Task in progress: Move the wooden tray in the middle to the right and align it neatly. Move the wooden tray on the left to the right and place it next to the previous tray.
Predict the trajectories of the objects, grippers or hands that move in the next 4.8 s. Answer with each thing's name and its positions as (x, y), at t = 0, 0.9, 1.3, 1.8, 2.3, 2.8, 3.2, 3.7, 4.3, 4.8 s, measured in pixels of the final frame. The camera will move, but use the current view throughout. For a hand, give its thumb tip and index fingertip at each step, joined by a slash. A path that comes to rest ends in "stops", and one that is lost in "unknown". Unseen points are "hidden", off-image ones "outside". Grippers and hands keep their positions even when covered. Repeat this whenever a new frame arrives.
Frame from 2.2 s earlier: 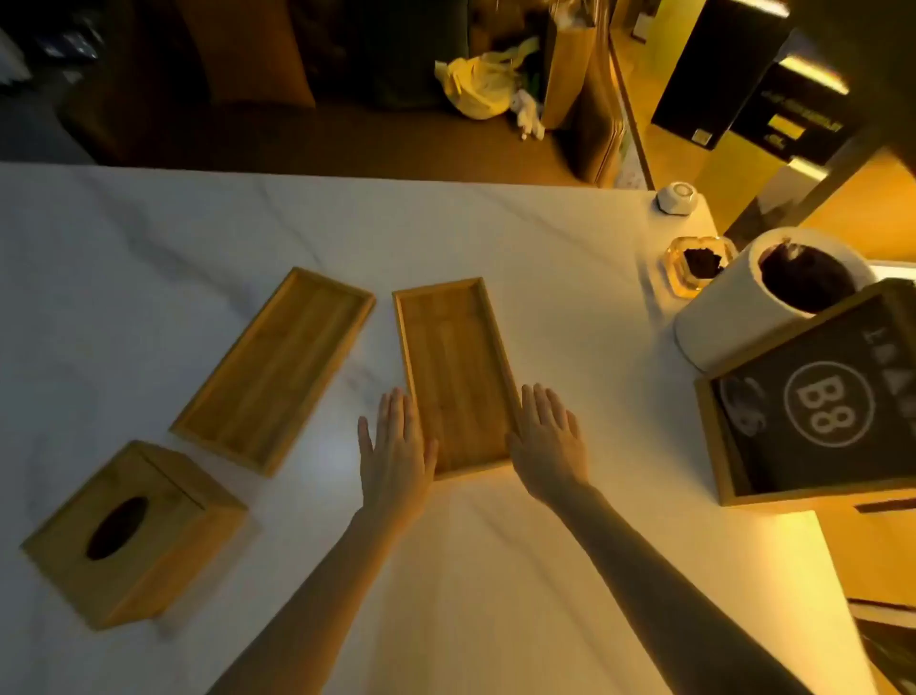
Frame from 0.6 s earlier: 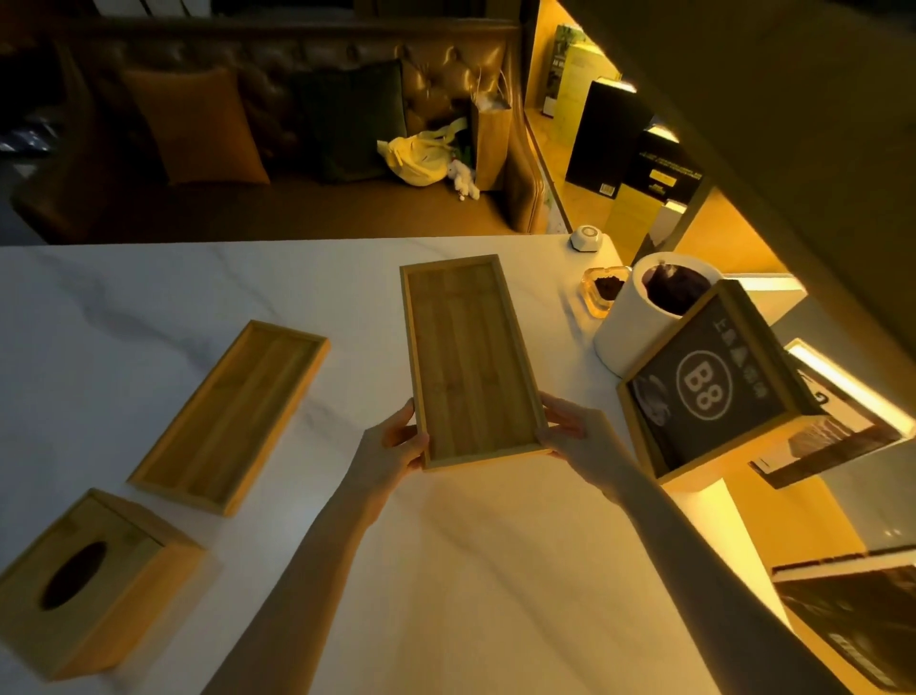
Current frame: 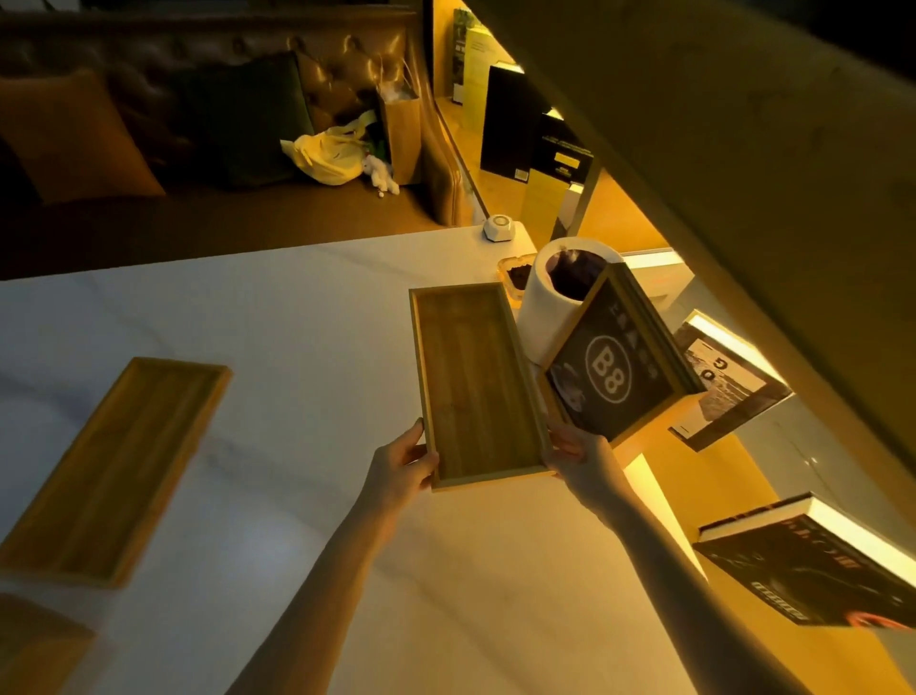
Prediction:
rectangular wooden tray: (477, 383) (488, 395) stops
left hand: (437, 450)/(431, 420) (456, 452)/(446, 428) (458, 453)/(455, 440) (451, 458)/(445, 444) (457, 461)/(446, 446) (439, 456)/(429, 447) (295, 471)/(281, 448) (36, 496)/(17, 454) (31, 511)/(31, 513) (9, 498)/(30, 487)
right hand: (546, 448)/(539, 417) (554, 451)/(548, 428) (555, 455)/(549, 436) (548, 469)/(547, 438) (522, 491)/(539, 454) (520, 469)/(518, 465) (387, 430)/(387, 404) (158, 487)/(194, 430) (121, 538)/(152, 519) (118, 517)/(149, 481)

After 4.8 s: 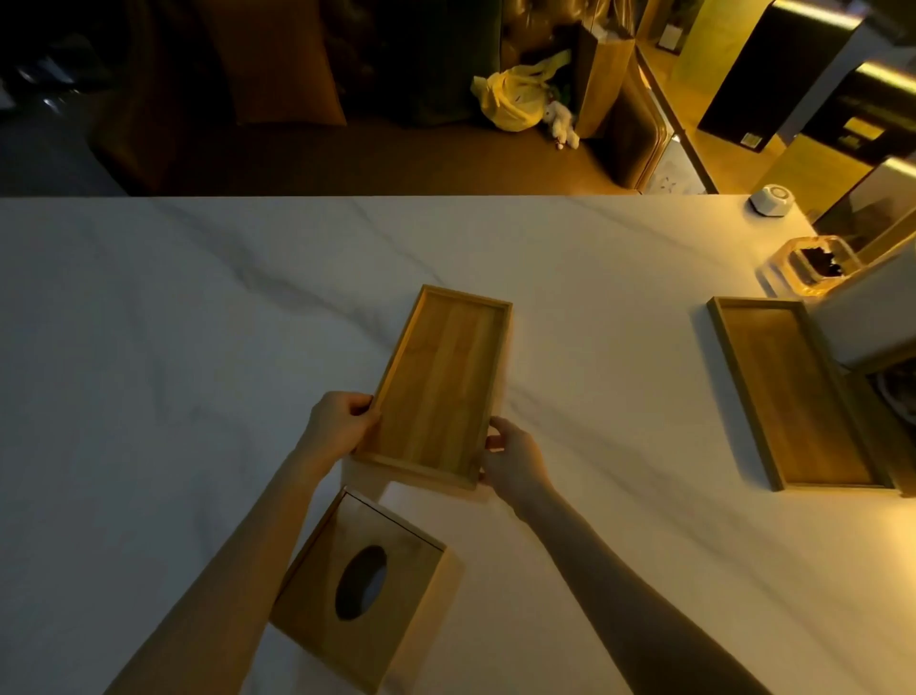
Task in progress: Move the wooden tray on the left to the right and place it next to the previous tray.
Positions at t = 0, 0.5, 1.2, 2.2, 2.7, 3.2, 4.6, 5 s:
rectangular wooden tray: (439, 387) (520, 345) (678, 363) (669, 377) (667, 379) (675, 378) (694, 388) (694, 391)
left hand: (379, 408)/(381, 400) (466, 393)/(464, 374) (648, 394)/(633, 386) (637, 405)/(622, 389) (641, 411)/(629, 402) (649, 433)/(631, 409) (721, 482)/(654, 444) (720, 488)/(659, 447)
right hand: (472, 445)/(480, 414) (583, 423)/(583, 378) (762, 432)/(745, 397) (743, 432)/(727, 407) (745, 440)/(726, 438) (747, 455)/(739, 438) (764, 512)/(755, 485) (776, 513)/(764, 484)

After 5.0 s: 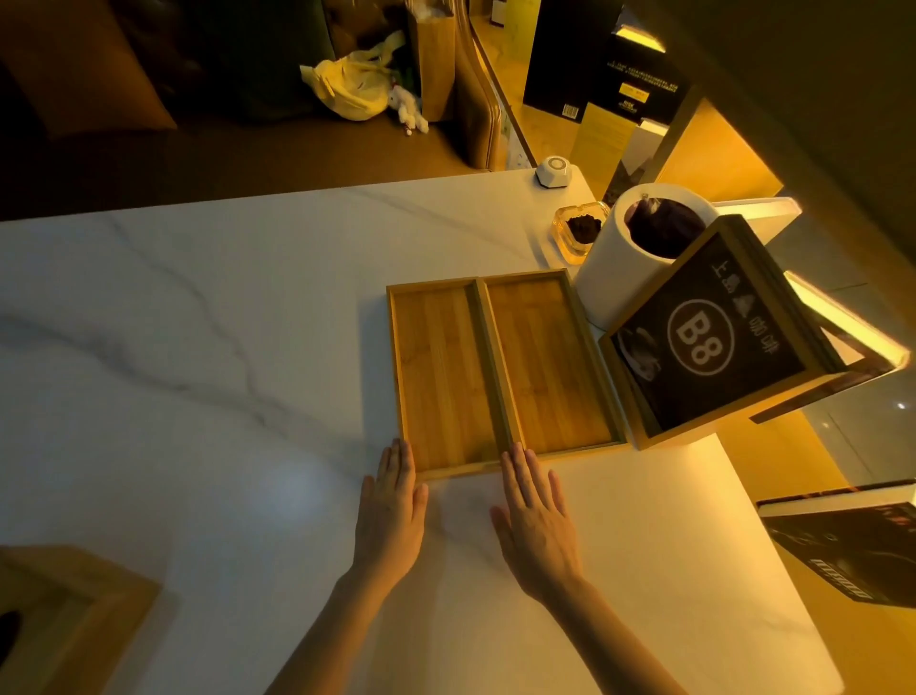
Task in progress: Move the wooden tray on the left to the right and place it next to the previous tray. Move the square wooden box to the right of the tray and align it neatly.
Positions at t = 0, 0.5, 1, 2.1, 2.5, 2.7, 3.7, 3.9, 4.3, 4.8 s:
square wooden tissue box: (57, 622) (57, 622) (57, 622) (108, 592) (213, 513) (329, 485) (640, 527) (638, 531) stops
left hand: (432, 477)/(403, 441) (416, 474)/(404, 439) (165, 515)/(188, 502) outside (12, 598)/(16, 628) (181, 545)/(191, 581) (608, 538)/(615, 556) (608, 544)/(618, 568) (612, 553)/(579, 523) (640, 568)/(593, 502)
right hand: (498, 491)/(511, 460) (483, 481)/(498, 444) (274, 443)/(299, 432) (57, 620)/(103, 605) (200, 549)/(220, 537) (355, 522)/(356, 515) (755, 557)/(726, 539) (747, 558)/(719, 543) (743, 559)/(762, 522) (737, 641)/(781, 572)

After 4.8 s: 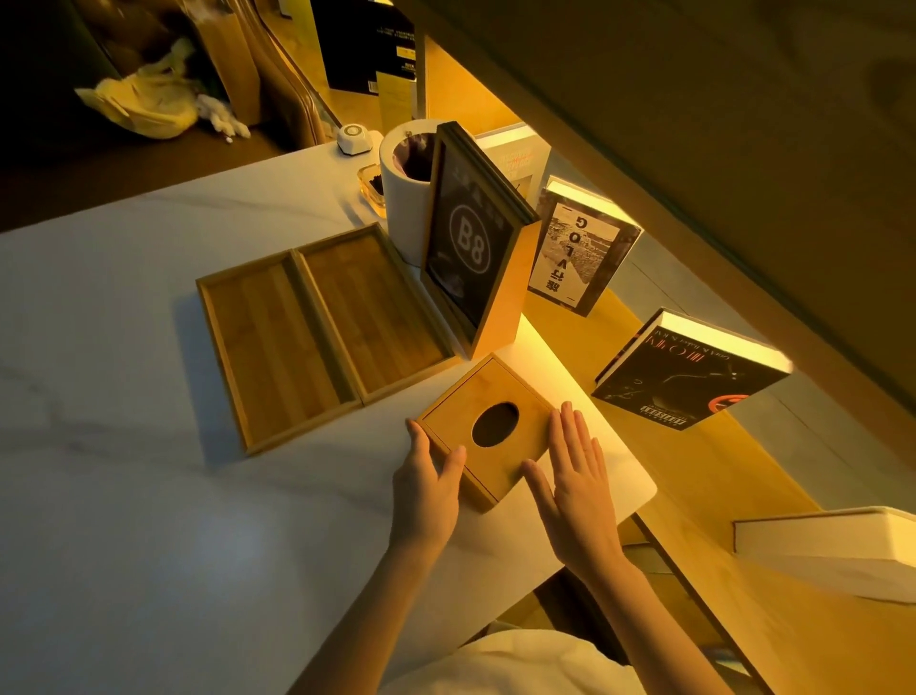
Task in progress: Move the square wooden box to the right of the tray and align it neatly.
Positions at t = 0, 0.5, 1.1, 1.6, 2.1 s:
square wooden tissue box: (491, 430) (490, 432) (502, 403) (526, 374) (539, 359)
left hand: (455, 444)/(412, 406) (460, 449)/(407, 401) (476, 429)/(438, 377) (500, 399)/(464, 350) (512, 385)/(477, 336)
right hand: (524, 465)/(563, 406) (509, 479)/(539, 421) (509, 459)/(534, 408) (534, 424)/(556, 379) (548, 407)/(569, 366)

